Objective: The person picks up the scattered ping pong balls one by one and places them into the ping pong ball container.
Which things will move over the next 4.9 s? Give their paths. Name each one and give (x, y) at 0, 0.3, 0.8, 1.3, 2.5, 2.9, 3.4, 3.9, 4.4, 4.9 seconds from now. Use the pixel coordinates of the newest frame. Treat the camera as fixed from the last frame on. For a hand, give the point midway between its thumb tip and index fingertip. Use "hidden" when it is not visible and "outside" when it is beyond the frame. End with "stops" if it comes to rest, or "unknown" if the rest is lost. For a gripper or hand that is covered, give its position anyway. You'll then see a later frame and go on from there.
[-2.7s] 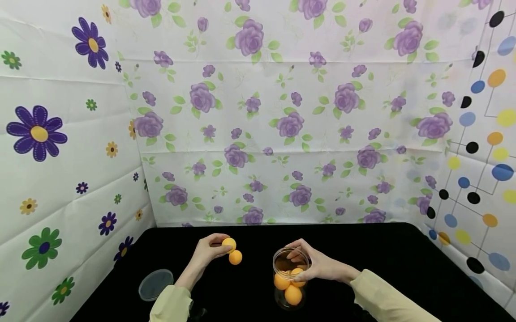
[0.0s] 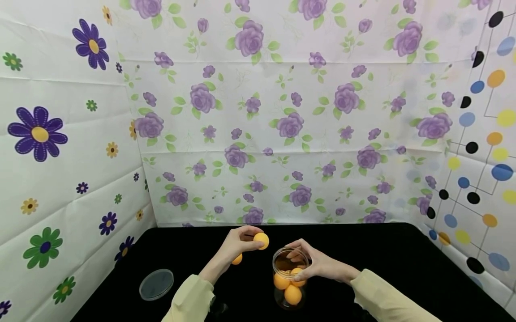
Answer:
orange ping pong ball: (261, 241) (267, 240) (277, 241) (283, 244) hidden hidden hidden hidden hidden hidden
left hand: (260, 235) (265, 234) (275, 235) (281, 238) (278, 235) (270, 227) (256, 227) (243, 225) (238, 232) (236, 235)

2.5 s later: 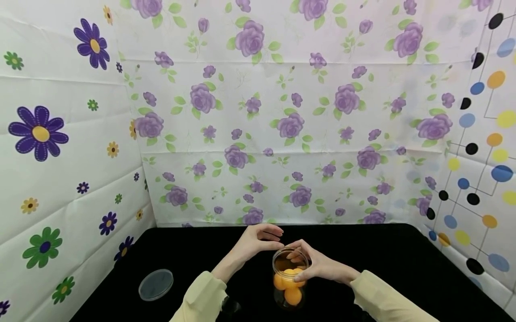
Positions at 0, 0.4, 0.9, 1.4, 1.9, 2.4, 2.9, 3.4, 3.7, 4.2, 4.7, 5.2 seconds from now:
left hand: (278, 235) (270, 228) (256, 227) (243, 226) (238, 232) (236, 235) (233, 239) (233, 243) (233, 246) (234, 248) stops

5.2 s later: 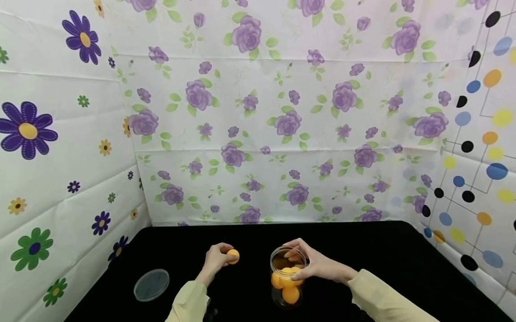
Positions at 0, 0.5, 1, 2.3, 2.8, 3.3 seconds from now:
orange ping pong ball: (232, 257) (232, 256) (237, 251) (262, 237) (273, 237) (282, 243)
left hand: (233, 250) (233, 250) (238, 246) (262, 232) (272, 232) (281, 236)

